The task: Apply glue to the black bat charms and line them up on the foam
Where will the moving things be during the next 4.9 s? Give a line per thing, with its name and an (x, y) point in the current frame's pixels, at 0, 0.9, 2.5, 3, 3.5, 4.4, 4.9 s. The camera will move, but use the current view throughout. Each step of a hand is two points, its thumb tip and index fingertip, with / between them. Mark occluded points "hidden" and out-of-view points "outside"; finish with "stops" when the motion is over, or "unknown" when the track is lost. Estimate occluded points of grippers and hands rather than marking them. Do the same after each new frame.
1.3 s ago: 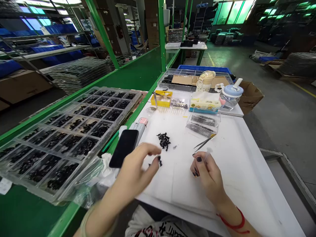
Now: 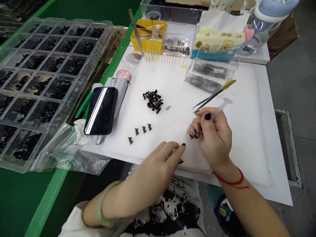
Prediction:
clear glue syringe with orange tip: (213, 115) (231, 121) hidden hidden hidden (220, 122) (224, 124)
left hand: (178, 156)/(187, 148) (182, 151)/(186, 147) (182, 149)/(187, 151) (183, 149)/(186, 152) (181, 151)/(185, 151) stops
right hand: (205, 112)/(198, 117) (261, 81)/(240, 126) unknown

